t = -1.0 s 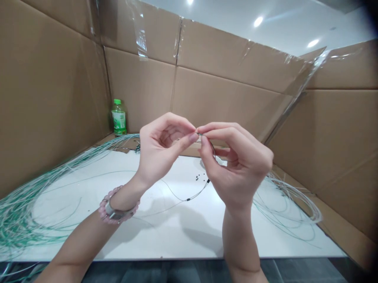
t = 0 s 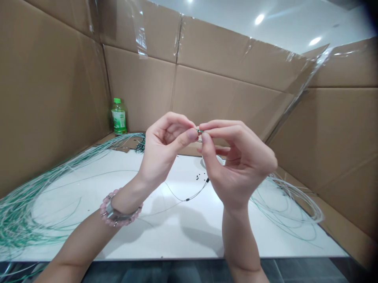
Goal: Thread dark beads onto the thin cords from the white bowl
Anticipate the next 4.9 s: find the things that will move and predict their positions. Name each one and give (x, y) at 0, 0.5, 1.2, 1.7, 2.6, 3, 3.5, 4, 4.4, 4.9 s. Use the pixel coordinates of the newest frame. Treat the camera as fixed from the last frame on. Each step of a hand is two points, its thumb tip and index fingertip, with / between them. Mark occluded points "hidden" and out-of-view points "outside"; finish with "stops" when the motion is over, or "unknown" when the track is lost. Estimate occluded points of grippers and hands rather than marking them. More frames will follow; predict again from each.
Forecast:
thin cords strung with dark beads: (207, 181) (209, 181) (206, 172) (204, 179) (204, 174) (204, 175) (199, 173) (199, 173) (198, 177) (203, 179)
small dark bead: (198, 130) (197, 131) (196, 129) (196, 128) (194, 129) (193, 128) (191, 124) (192, 127) (193, 129) (196, 132)
left hand: (201, 131)/(190, 129) (204, 138)/(195, 130) (199, 132)/(199, 128) (197, 129)/(197, 130) (197, 133)/(199, 130) (200, 136)/(194, 130) (196, 128)/(192, 127) (201, 132)/(193, 130) (204, 137)/(197, 130) (201, 140)/(199, 132)
right hand: (205, 138)/(201, 144) (206, 140)/(199, 146) (202, 134)/(198, 137) (201, 133)/(199, 135) (200, 127)/(201, 133) (196, 128)/(197, 136) (199, 130)/(198, 131) (204, 135)/(203, 136) (202, 139)/(200, 140) (204, 139)/(201, 143)

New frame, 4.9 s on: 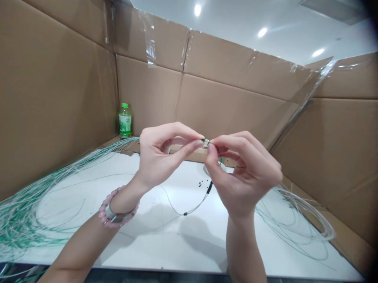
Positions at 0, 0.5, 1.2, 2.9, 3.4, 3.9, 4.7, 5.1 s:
thin cords strung with dark beads: (210, 188) (212, 180) (207, 173) hidden (222, 164) (221, 166) (216, 185) (217, 188)
left hand: (208, 149)/(206, 141) (203, 145)/(208, 141) (189, 133)/(191, 140) (202, 186)/(200, 183) unknown
right hand: (211, 148)/(208, 152) (208, 146)/(205, 146) (203, 150)/(203, 152) unknown

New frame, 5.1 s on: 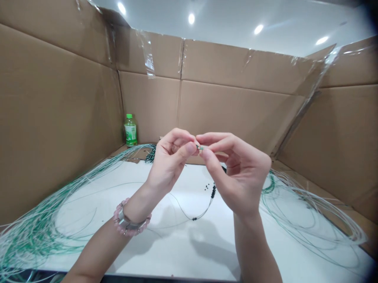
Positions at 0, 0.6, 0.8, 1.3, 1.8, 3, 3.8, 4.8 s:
thin cords strung with dark beads: (213, 191) (217, 195) (216, 193) (216, 196) (216, 198) (209, 185) (208, 182) (210, 166)
left hand: (198, 142)/(193, 142) (205, 155)/(197, 145) (205, 157)/(196, 145) (199, 150)/(193, 143) (210, 159)/(200, 146) (200, 148)/(190, 140) (194, 148)/(190, 140) (195, 137)/(194, 134)
right hand: (203, 153)/(204, 159) (206, 158)/(206, 160) (205, 157)/(205, 159) (206, 157)/(207, 161) (206, 158)/(202, 162) (205, 150)/(201, 153) (203, 150)/(198, 149) (210, 134)/(209, 137)

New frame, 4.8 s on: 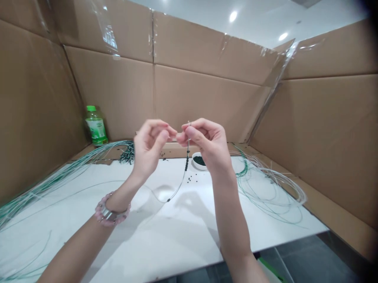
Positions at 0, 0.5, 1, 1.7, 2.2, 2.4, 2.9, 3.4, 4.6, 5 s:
thin cords strung with dark beads: (187, 165) (199, 158) (197, 159) (181, 178) (181, 177) (181, 178) (181, 179) (182, 179) (185, 165) (183, 166)
right hand: (185, 128)/(184, 131) (205, 115)/(197, 119) (194, 121)/(194, 126) (172, 142)/(171, 142) (171, 141)/(169, 140) (171, 141)/(170, 141) (171, 142)/(168, 141) (171, 142)/(171, 140) (175, 134)/(173, 139) (176, 135)/(171, 136)

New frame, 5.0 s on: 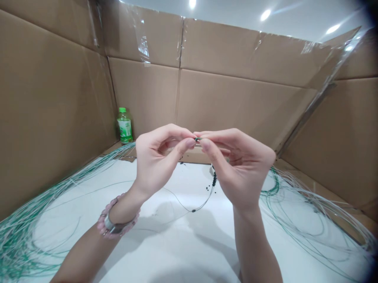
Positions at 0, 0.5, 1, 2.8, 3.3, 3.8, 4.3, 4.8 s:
thin cords strung with dark beads: (214, 182) (209, 182) (210, 180) (229, 170) (233, 172) (227, 171) (217, 193) (214, 191)
left hand: (197, 140)/(198, 141) (192, 146)/(202, 145) (193, 147)/(202, 147) unknown
right hand: (206, 142)/(202, 144) (204, 150)/(200, 153) (204, 148)/(201, 153) (226, 127)/(228, 131) (226, 130)/(227, 137) (220, 134)/(220, 136) (207, 149)/(209, 145) (204, 150)/(207, 145)

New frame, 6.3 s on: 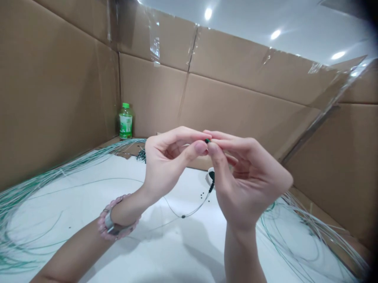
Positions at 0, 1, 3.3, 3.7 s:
thin cords strung with dark beads: (211, 187) (211, 184) (228, 179) (218, 181)
right hand: (208, 149)/(209, 148) (212, 152)/(206, 148) (233, 134)/(229, 138) (217, 140)/(216, 141)

